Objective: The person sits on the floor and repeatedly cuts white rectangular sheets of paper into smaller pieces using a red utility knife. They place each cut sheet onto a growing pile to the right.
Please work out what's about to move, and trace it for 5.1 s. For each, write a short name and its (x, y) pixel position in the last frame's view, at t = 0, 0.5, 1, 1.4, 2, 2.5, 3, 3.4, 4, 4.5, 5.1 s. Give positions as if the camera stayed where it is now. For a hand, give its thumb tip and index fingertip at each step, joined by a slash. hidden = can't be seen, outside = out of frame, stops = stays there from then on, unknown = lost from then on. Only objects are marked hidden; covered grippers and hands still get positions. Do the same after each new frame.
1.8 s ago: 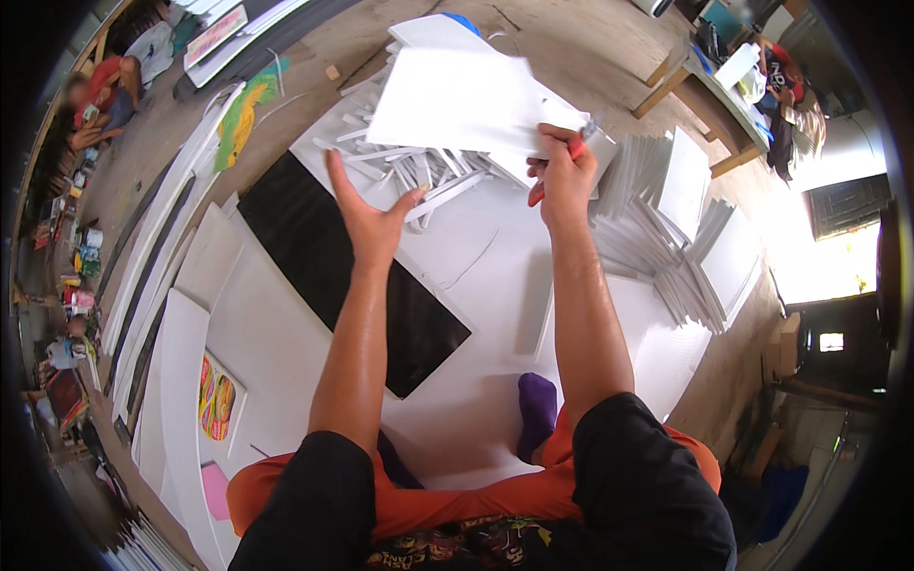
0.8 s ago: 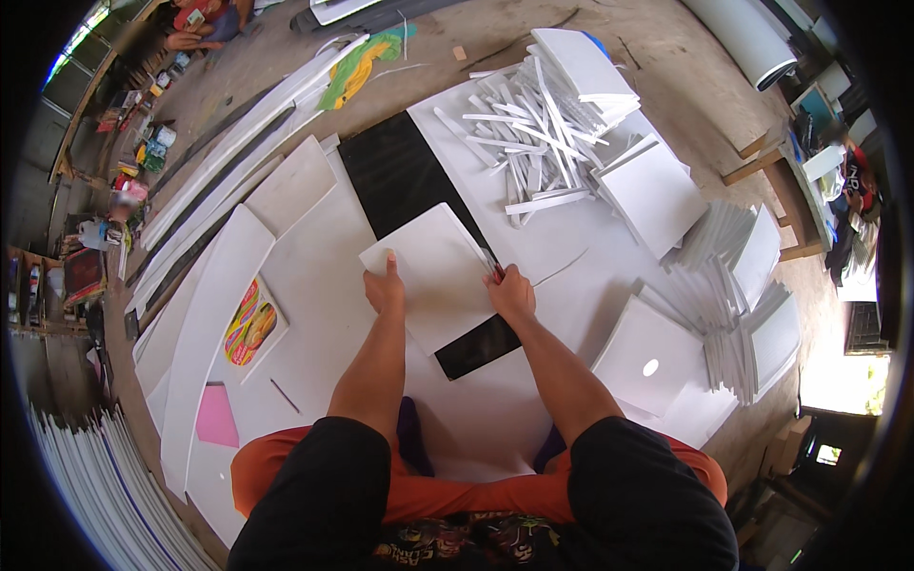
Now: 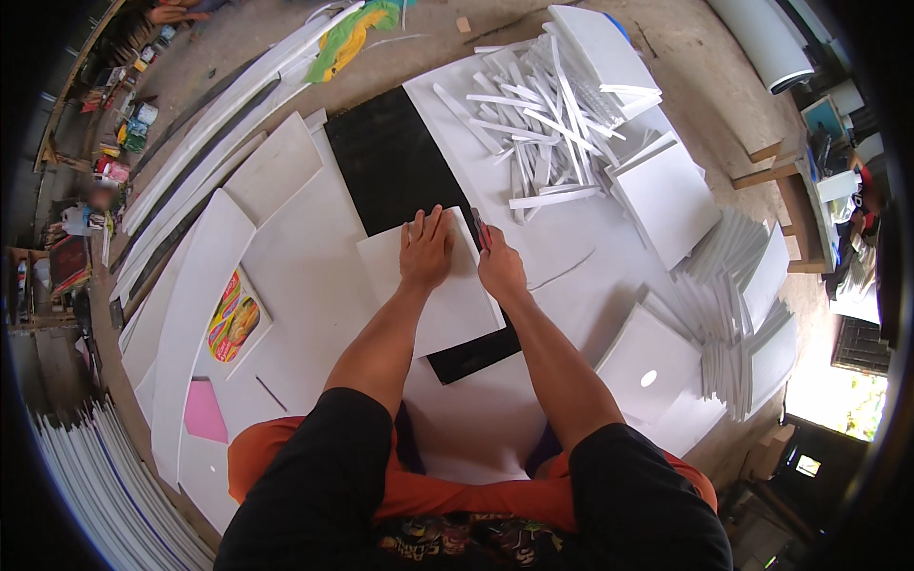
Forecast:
red utility knife: (483, 233) (464, 228) (456, 228) (459, 234) (467, 243) (476, 263) (486, 287) (496, 313) (519, 340) (504, 239) (537, 194)
white rectangular sheet: (431, 281) (429, 282) (430, 284) (431, 284) (427, 283) (425, 283) (426, 281) (427, 283) (431, 281) (444, 296) (438, 296)
thin white offcut strip: hidden hidden hidden hidden hidden hidden hidden hidden hidden (495, 298) (507, 283)
left hand: (449, 236)/(445, 212) (450, 241)/(447, 211) (450, 238)/(447, 211) (451, 237)/(446, 212) (450, 235)/(446, 210) (448, 234)/(445, 209) (447, 233)/(445, 209) (447, 233)/(445, 209) (452, 232)/(444, 206) (458, 213)/(447, 222) (432, 192)/(429, 209)
right hand: (483, 250)/(488, 228) (474, 244)/(468, 217) (461, 240)/(466, 217) (465, 246)/(470, 230) (480, 272)/(480, 249) (488, 292)/(488, 265) (497, 315)/(498, 286) (507, 344)/(508, 310) (531, 360)/(527, 334) (484, 256)/(504, 260) (512, 191)/(505, 202)

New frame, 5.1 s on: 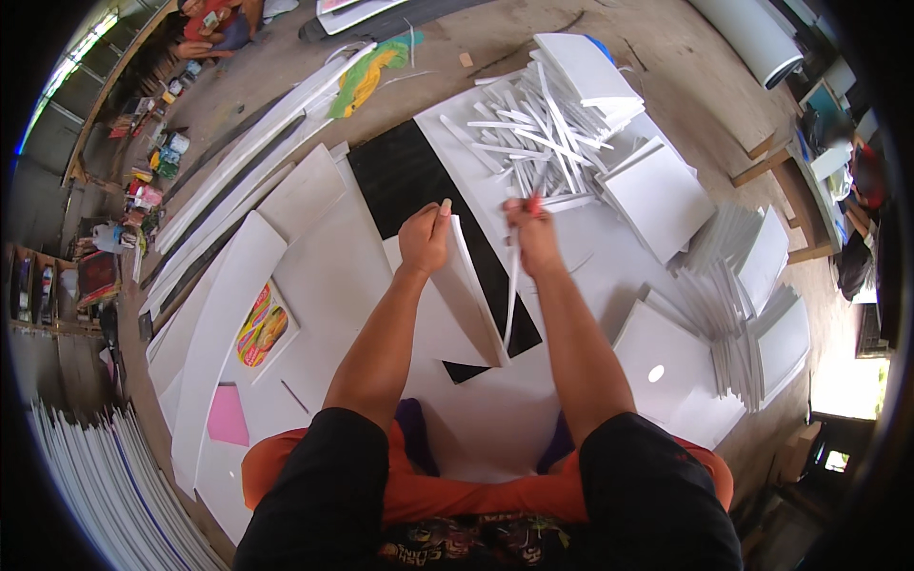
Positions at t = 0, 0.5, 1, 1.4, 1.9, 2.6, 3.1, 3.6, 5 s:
red utility knife: (534, 201) (618, 232) (640, 174) (532, 173) (467, 190) (478, 198) (473, 216) (530, 159) (674, 256)
white rectangular sheet: (450, 295) (499, 269) (489, 236) (442, 216) (399, 248) (409, 276) (420, 277) (441, 247) (662, 363)
left hand: (442, 202)/(441, 219) (427, 196)/(436, 209) (394, 234)/(413, 240) (361, 266)/(381, 259) (327, 296)/(345, 284) (350, 275)/(353, 297) (358, 269)/(352, 287) (373, 279)/(381, 275) (605, 321)/(597, 315)
right hand: (512, 200)/(507, 211) (625, 234)/(622, 223) (627, 151)/(626, 148) (523, 153)/(516, 170) (450, 202)/(461, 199) (455, 207)/(465, 213) (460, 230)/(472, 233) (511, 160)/(512, 165) (664, 247)/(665, 263)

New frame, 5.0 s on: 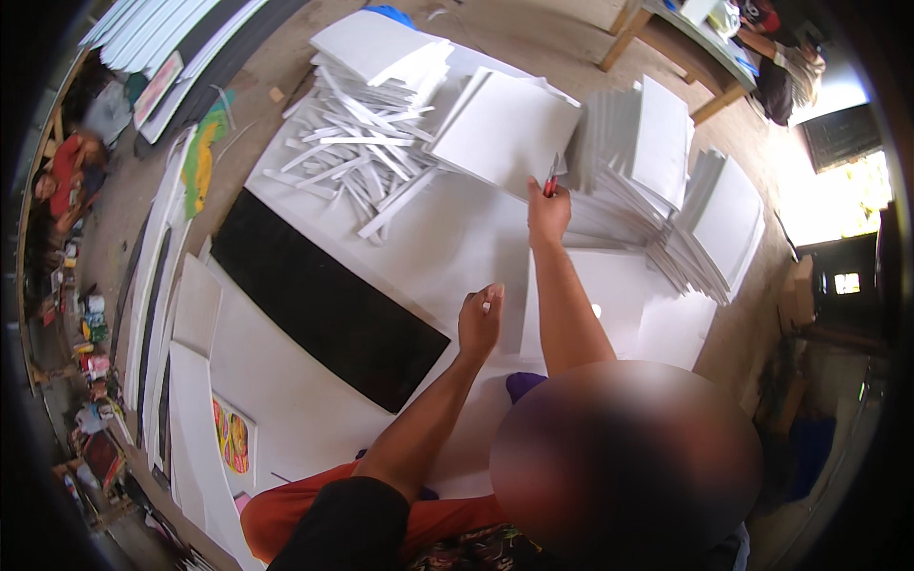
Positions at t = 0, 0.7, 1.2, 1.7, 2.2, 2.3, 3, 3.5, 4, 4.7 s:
red utility knife: (551, 181) (500, 157) (338, 221) (379, 286) (352, 269) (343, 274) (328, 268) (324, 268) (321, 272) (337, 283)
white rectangular sheet: (507, 131) (391, 122) (287, 306) (325, 333) stops
left hand: (503, 289)/(496, 284) (357, 250)/(305, 228) (275, 301)/(273, 299) (301, 332)/(296, 349) (333, 288)/(312, 274) (333, 286)/(309, 272) stops
right hand: (536, 179)/(546, 193) (471, 149)/(469, 147) (310, 225)/(335, 234) (372, 305)/(386, 293) (359, 288)/(354, 260) (354, 286)/(346, 258) (344, 281)/(327, 257) (335, 282)/(325, 259) (333, 285)/(326, 265) (354, 294)/(345, 277)

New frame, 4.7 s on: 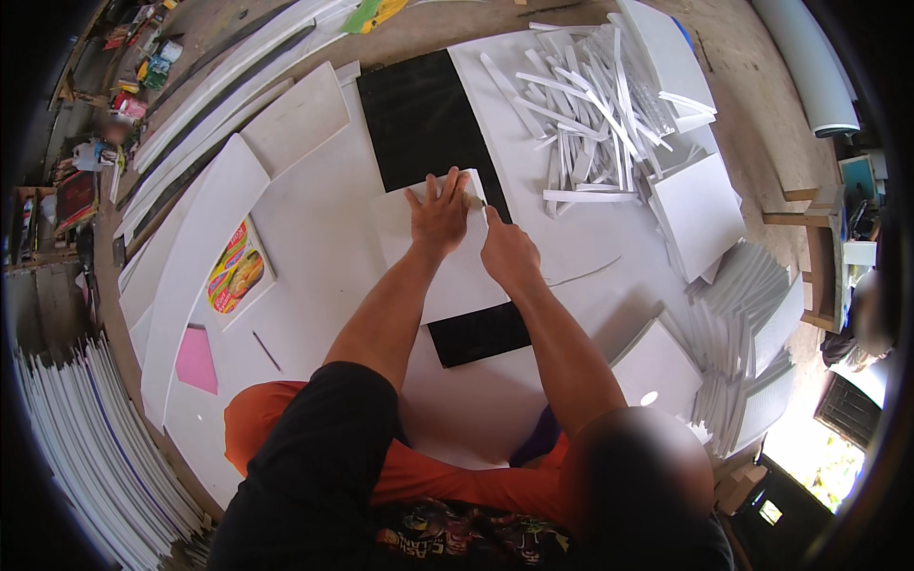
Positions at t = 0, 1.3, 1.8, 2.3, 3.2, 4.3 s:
red utility knife: (486, 213) (502, 270) (521, 302) (544, 229) (506, 199) (628, 179)
white rectangular sheet: (440, 250) (437, 245) (442, 246) (458, 284) (447, 297) (467, 257)
thin white offcut strip: hidden hidden hidden (510, 287) (476, 256) (571, 195)
left hand: (465, 202)/(462, 174) (463, 199)/(460, 172) (466, 194)/(455, 168) (483, 204)/(472, 209) (442, 180)/(443, 196) (388, 191)/(392, 208)
right hand: (497, 237)/(495, 213) (513, 299)/(512, 270) (531, 325)/(533, 298) (518, 246)/(535, 242) (472, 208)/(484, 212) (617, 154)/(615, 153)

